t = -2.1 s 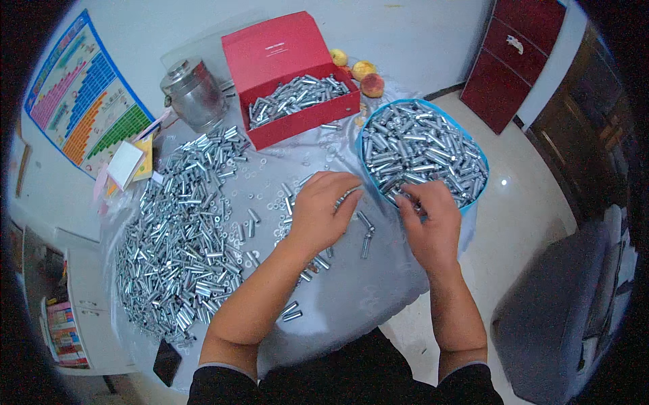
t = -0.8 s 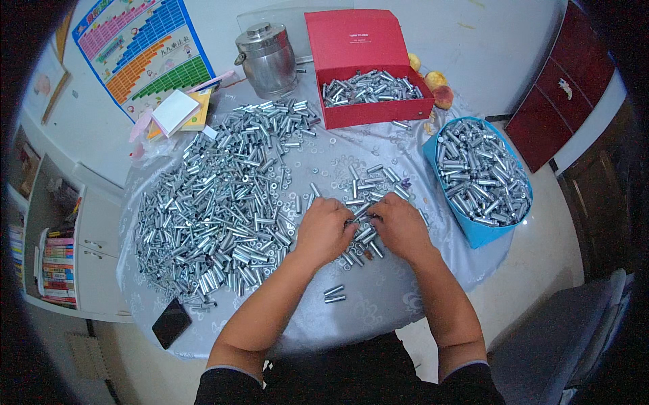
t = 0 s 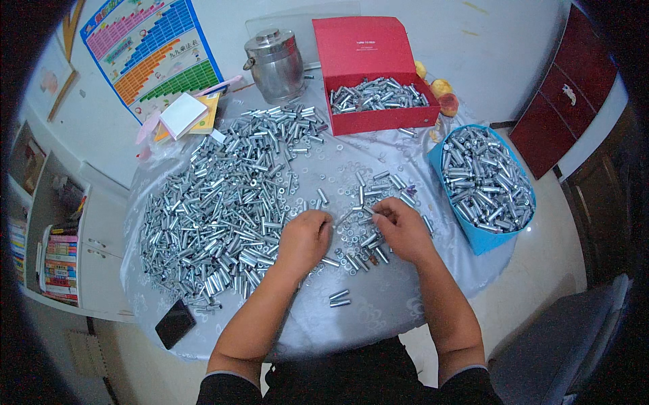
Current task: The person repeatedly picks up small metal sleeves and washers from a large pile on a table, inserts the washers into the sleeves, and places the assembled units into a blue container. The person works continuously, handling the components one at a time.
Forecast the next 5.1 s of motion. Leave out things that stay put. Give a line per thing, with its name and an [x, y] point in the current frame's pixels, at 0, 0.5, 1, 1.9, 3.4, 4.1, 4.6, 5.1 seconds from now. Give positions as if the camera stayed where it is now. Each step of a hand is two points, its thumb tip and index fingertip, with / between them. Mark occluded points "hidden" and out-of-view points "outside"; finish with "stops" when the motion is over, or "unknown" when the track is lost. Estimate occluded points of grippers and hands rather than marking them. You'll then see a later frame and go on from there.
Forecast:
silver metal sleeve: [368, 212] [366, 209] [367, 211] [378, 196] [362, 205] [356, 196] [332, 183] [328, 183]
silver threaded bolt: [342, 219] [342, 209] [342, 210] [344, 218] [350, 210] [350, 198] [329, 184] [325, 184]
left hand: [331, 229]/[328, 221] [333, 223]/[329, 213] [331, 219]/[326, 218] [339, 227]/[336, 227] [348, 216]/[349, 203] [347, 203]/[352, 194] [319, 185]/[324, 181] [314, 184]/[323, 184]
right hand: [377, 219]/[378, 212] [378, 210]/[374, 214] [379, 207]/[374, 213] [385, 203]/[375, 194] [379, 199]/[375, 199] [370, 193]/[368, 194] [357, 214]/[360, 208] [353, 211]/[355, 205]

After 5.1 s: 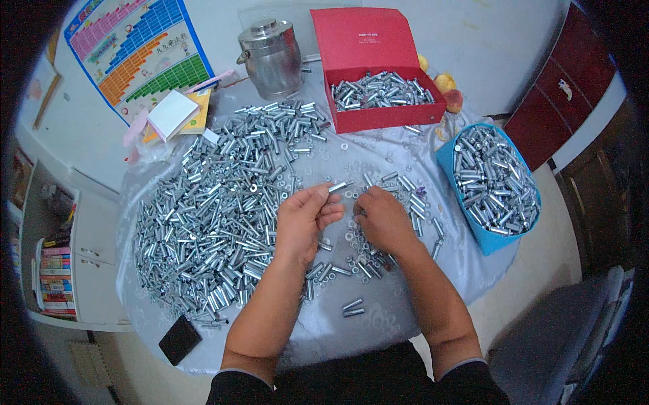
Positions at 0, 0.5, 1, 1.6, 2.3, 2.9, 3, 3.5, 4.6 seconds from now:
silver metal sleeve: [337, 187] [352, 197] [350, 195] [341, 190] [350, 194] [339, 188] [339, 189] [342, 189] [353, 195]
silver threaded bolt: [334, 188] [348, 198] [346, 197] [338, 191] [345, 196] [336, 191] [336, 192] [339, 192] [349, 196]
flat metal washer: hidden [368, 194] [360, 190] [350, 185] [360, 191] [349, 183] [348, 184] [350, 186] [363, 194]
left hand: [323, 189]/[331, 188] [335, 197]/[345, 198] [333, 197]/[343, 198] [325, 192]/[334, 191] [333, 196]/[342, 197] [323, 191]/[333, 191] [324, 191]/[333, 191] [325, 192]/[336, 190] [337, 196]/[345, 193]
right hand: [361, 215]/[363, 208] [372, 191]/[370, 190] [366, 195]/[364, 189] [360, 206]/[360, 202] [370, 185]/[365, 187] [364, 206]/[370, 197] [363, 207]/[370, 199] [358, 216]/[358, 206] [369, 191]/[368, 196]

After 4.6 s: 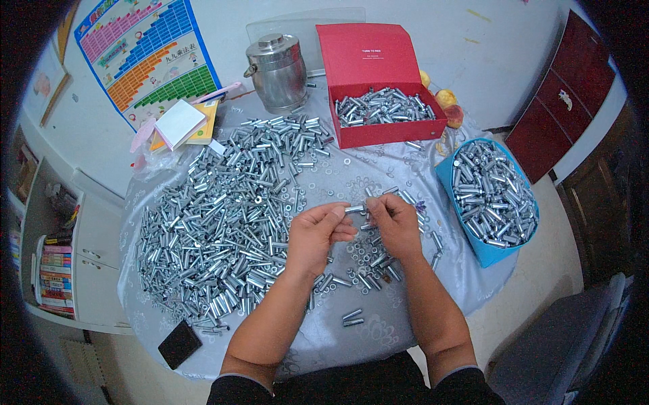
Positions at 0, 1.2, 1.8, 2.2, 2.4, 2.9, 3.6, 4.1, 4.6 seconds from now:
silver metal sleeve: [354, 209] [380, 225] [438, 250] [467, 256] [482, 257] [525, 241] hidden hidden hidden
silver threaded bolt: [350, 210] [375, 225] [433, 249] [462, 255] [477, 256] [524, 241] hidden hidden hidden
flat metal washer: [363, 208] [389, 226] [447, 250] [473, 258] [489, 260] hidden hidden hidden hidden
small hex nut: [367, 208] [392, 226] [449, 250] [474, 259] [489, 261] [526, 243] hidden hidden hidden
left hand: [338, 209]/[346, 207] [368, 227]/[375, 221] [425, 254]/[433, 245] [454, 259]/[462, 250] [469, 261]/[478, 250] [520, 242]/[525, 238] [521, 224]/[525, 218] [507, 235]/[507, 227] [410, 220]/[409, 211]
right hand: [369, 204]/[368, 210] [397, 222]/[393, 230] [455, 248]/[447, 264] [481, 251]/[471, 264] [496, 250]/[481, 263] [536, 236]/[521, 247] [532, 210]/[524, 223] [531, 217]/[530, 222] [435, 223]/[440, 220]

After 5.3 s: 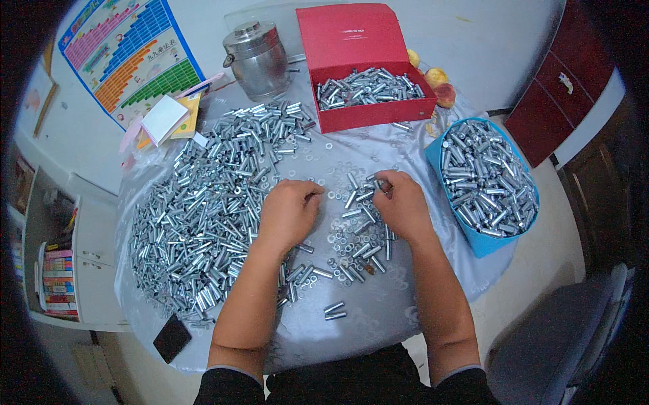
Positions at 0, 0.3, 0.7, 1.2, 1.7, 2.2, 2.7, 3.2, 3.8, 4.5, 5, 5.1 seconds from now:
silver metal sleeve: [381, 183] [380, 181] [371, 186] [352, 189] [346, 195] [335, 199] [330, 198] [311, 191] [307, 192] [312, 195] [324, 201] [321, 199]
silver threaded bolt: hidden hidden hidden hidden [310, 208] [307, 201] [318, 200] [307, 193] [303, 194] [307, 197] [320, 202] [317, 200]
left hand: [317, 200]/[317, 191] [309, 193]/[309, 186] [289, 246]/[294, 238] [292, 234]/[290, 229] [302, 205]/[297, 191] [293, 201]/[290, 192] [320, 208]/[322, 201] [296, 198]/[299, 192] [293, 198]/[296, 193] [297, 199]/[301, 196] [306, 203]/[312, 202] [305, 202]/[311, 201]
right hand: [379, 195]/[379, 181] [378, 190]/[378, 176] [373, 195]/[374, 180] [355, 193]/[351, 180] [353, 194]/[346, 188] [341, 202]/[339, 194] [339, 204]/[335, 195] [345, 211]/[346, 207] [343, 223]/[341, 216] [341, 204]/[342, 197] [345, 195]/[341, 192] [347, 194]/[342, 190]

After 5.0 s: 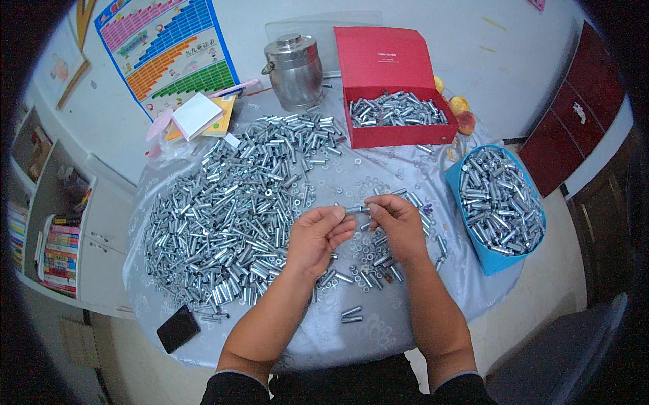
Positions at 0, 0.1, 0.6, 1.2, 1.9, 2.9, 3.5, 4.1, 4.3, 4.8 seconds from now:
silver metal sleeve: [353, 210] [351, 208] [353, 209] [342, 204] [336, 199] [352, 210] [338, 199] [342, 203] [341, 204] [343, 212]
silver threaded bolt: [349, 211] [347, 209] [349, 210] [339, 205] [333, 200] [348, 211] [335, 201] [339, 205] [338, 206] [340, 213]
flat metal washer: [366, 208] [368, 207] [363, 208] [350, 201] [343, 197] [360, 207] [346, 194] [351, 198] [350, 199] [352, 208]
left hand: [337, 210]/[341, 210] [336, 209]/[340, 209] [337, 211]/[341, 213] [327, 206]/[333, 207] [320, 203]/[325, 204] [337, 211]/[341, 213] [323, 203]/[328, 204] [326, 206]/[332, 208] [324, 208]/[330, 210] [326, 213]/[331, 216]
right hand: [373, 207]/[368, 203] [375, 205]/[370, 202] [372, 206]/[369, 203] [365, 218]/[366, 213] [357, 235]/[359, 231] [369, 210]/[367, 205] [380, 236]/[381, 230] [376, 269]/[376, 261] [372, 260]/[372, 254] [367, 252]/[368, 243]

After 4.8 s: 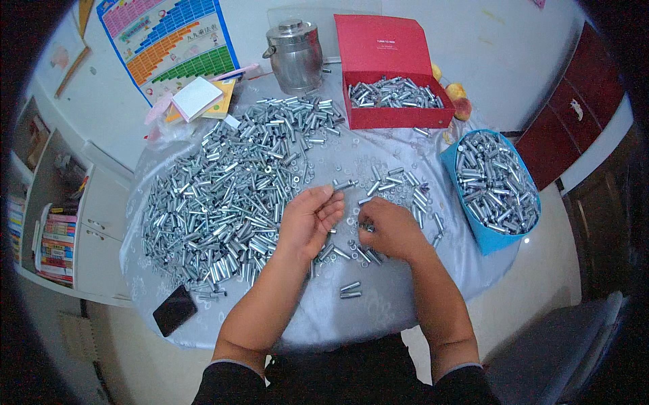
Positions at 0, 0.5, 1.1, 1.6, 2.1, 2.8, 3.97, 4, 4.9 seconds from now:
silver metal sleeve: [342, 186] [351, 197] [357, 196] [358, 198] [358, 197] [365, 201] [496, 154] [497, 153] hidden
silver threaded bolt: [339, 187] [347, 198] [353, 197] [354, 198] [354, 198] [360, 202] [493, 153] [493, 151] hidden
flat metal washer: [351, 183] [362, 195] [368, 195] [369, 196] [370, 196] [373, 201] [503, 158] [504, 157] hidden
small hex nut: hidden [368, 195] [371, 194] [372, 195] [372, 195] [376, 201] [506, 160] [506, 158] hidden
left hand: [326, 187]/[330, 191] [334, 197]/[337, 198] [343, 197]/[344, 197] [346, 200]/[347, 197] [347, 202]/[347, 196] [351, 198]/[354, 195] [485, 154]/[486, 146] [485, 152]/[485, 145] [435, 147]/[436, 141]
right hand: [365, 228]/[366, 220] [370, 202]/[369, 190] [375, 190]/[372, 202] [375, 193]/[372, 202] [376, 195]/[373, 199] [378, 201]/[375, 200] [508, 166]/[508, 157] [508, 164]/[509, 155] [493, 160]/[494, 157]

